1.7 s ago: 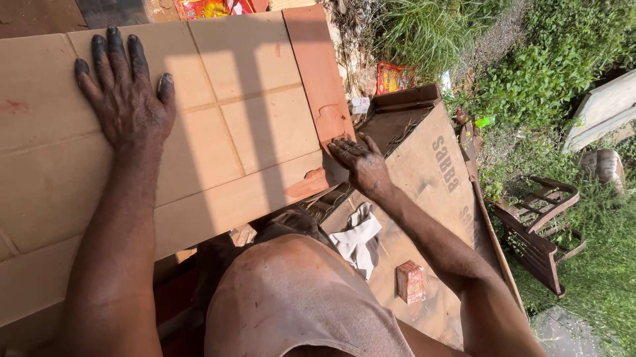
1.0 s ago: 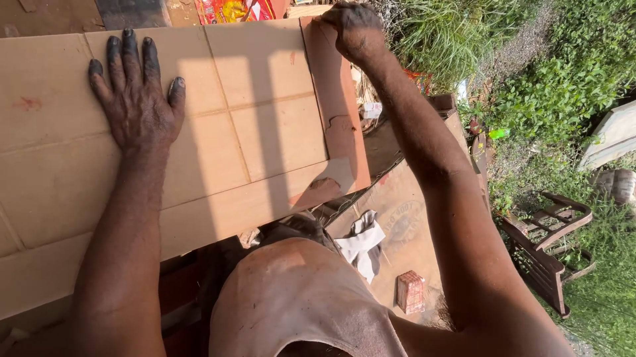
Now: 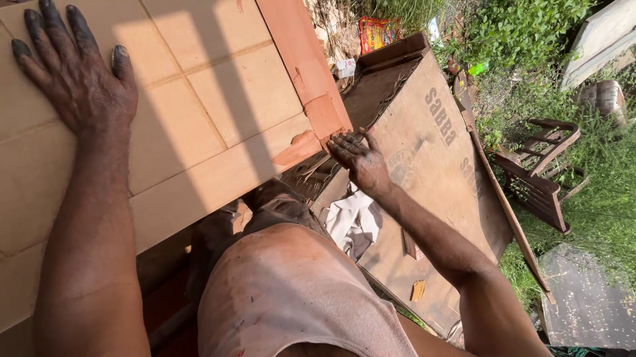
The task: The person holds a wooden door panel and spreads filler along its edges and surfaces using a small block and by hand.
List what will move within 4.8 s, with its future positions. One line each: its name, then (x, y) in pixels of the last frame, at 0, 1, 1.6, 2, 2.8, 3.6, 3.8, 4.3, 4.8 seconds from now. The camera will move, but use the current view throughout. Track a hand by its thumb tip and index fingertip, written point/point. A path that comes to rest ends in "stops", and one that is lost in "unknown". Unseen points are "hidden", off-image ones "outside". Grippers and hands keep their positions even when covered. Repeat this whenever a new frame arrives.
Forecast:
small flat filler scraper block: (333, 145) (331, 126) (346, 151) (333, 142) (270, 179) (344, 136) (335, 140) (327, 147) (307, 123)
left hand: (118, 43)/(62, 2) (130, 43)/(71, 2) (136, 44)/(76, 3) (133, 42)/(75, 4) (128, 49)/(70, 1) (132, 47)/(73, 1) (135, 46)/(77, 1) (132, 53)/(73, 5) (134, 56)/(74, 4)
right hand: (342, 147)/(325, 132) (351, 127)/(326, 118) (346, 167)/(348, 142) (339, 147)/(338, 134) (271, 205)/(272, 173) (357, 141)/(338, 134) (337, 162)/(334, 137) (316, 174)/(330, 148) (296, 139)/(306, 115)

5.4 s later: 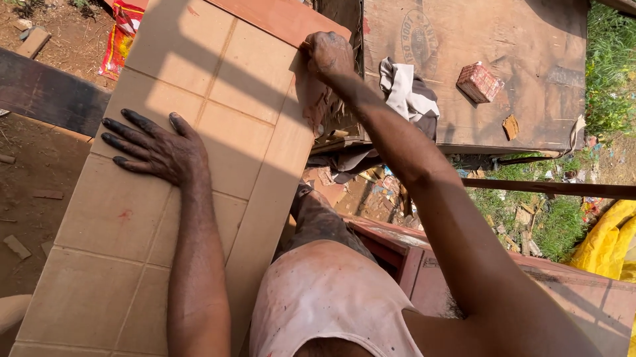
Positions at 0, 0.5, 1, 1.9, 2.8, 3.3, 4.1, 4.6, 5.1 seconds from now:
small flat filler scraper block: (305, 47) (264, 190) (257, 190) (269, 178) (231, 291) (258, 281) (282, 194) (292, 196) (302, 103)
left hand: (174, 114)/(122, 112) (185, 142)/(138, 123) (118, 241)/(67, 233) stops
right hand: (314, 55)/(312, 50) (280, 188)/(267, 178) (281, 183)/(255, 171) (277, 185)/(264, 171) (238, 302)/(236, 289) (274, 268)/(255, 255) (292, 196)/(283, 192) (310, 210)/(290, 196) (313, 120)/(308, 106)

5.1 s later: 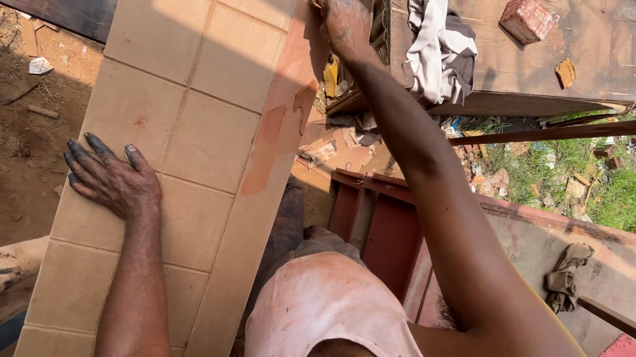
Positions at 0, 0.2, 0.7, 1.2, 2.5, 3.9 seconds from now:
small flat filler scraper block: (317, 5) (278, 74) (248, 176) (249, 127) (226, 274) (247, 251)
left hand: (133, 146)/(84, 134) (131, 148)/(83, 138) (125, 146)/(80, 137) (113, 159)/(63, 151) (131, 277)/(93, 261) (127, 273)/(92, 252)
right hand: (330, 26)/(323, 9) (291, 83)/(283, 78) (268, 172)/(247, 163) (260, 134)/(247, 124) (242, 269)/(218, 268) (266, 253)/(246, 240)

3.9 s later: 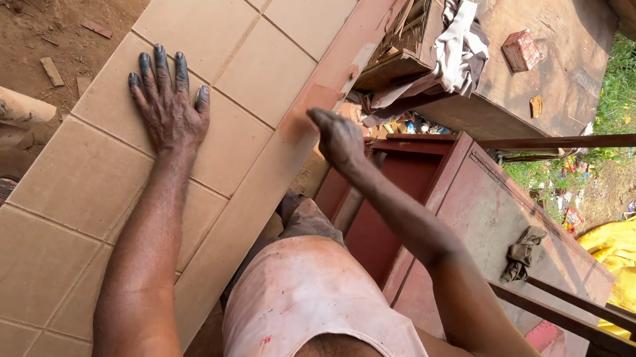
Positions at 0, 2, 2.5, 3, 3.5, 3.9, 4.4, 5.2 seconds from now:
small flat filler scraper block: (313, 117) (379, 17) (312, 136) (353, 83) (289, 156) (279, 187) (269, 168) (290, 116)
left hand: (207, 87)/(179, 54) (217, 83)/(186, 54) (215, 87)/(186, 55) (213, 87)/(184, 56) (206, 92)/(178, 58) (171, 184)/(152, 150) (162, 188)/(142, 156) (160, 185)/(141, 154)
right hand: (330, 123)/(316, 106) (378, 29)/(367, 30) (329, 134)/(312, 126) (370, 102)/(357, 79) (307, 162)/(291, 160) (293, 189)/(276, 179) (284, 166)/(271, 158) (295, 113)/(300, 119)

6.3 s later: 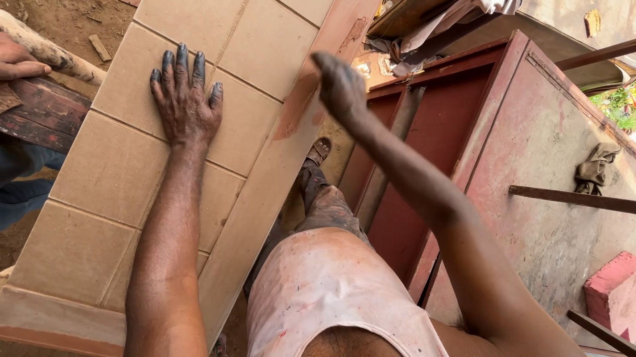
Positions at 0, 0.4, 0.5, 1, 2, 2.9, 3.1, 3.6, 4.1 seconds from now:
small flat filler scraper block: (316, 62) (255, 165) (250, 186) (284, 172) (286, 170) (265, 155) (269, 142) (288, 101) (221, 261)
left hand: (217, 82)/(196, 51) (219, 80)/(196, 48) (220, 83)/(198, 51) (218, 82)/(196, 49) (210, 130)/(193, 97) (180, 184)/(162, 153) stops
right hand: (324, 67)/(311, 64) (274, 168)/(262, 161) (269, 191)/(254, 179) (311, 157)/(290, 147) (307, 173)/(286, 161) (285, 151)/(264, 146) (279, 149)/(258, 142) (298, 101)/(293, 99) (243, 257)/(225, 248)

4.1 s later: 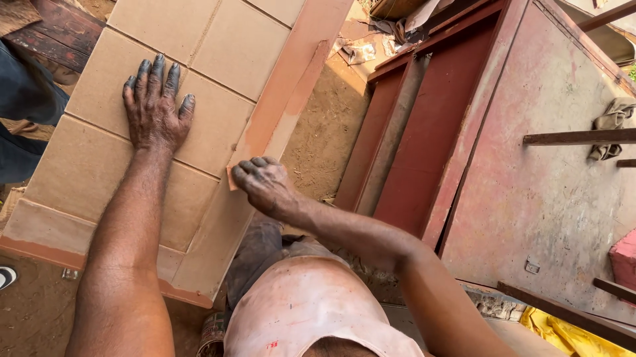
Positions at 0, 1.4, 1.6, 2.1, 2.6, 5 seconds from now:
small flat filler scraper block: (233, 178) (230, 171) (244, 148) (268, 105) (192, 255) (160, 299)
left hand: (191, 95)/(174, 63) (192, 99)/(173, 67) (190, 98)/(172, 65) (192, 96)/(173, 63) (191, 128)/(175, 91) unknown
right hand: (255, 175)/(236, 165) (244, 165)/(231, 158) (249, 157)/(235, 145) (274, 108)/(269, 107) (216, 253)/(196, 240) (181, 306)/(162, 295)

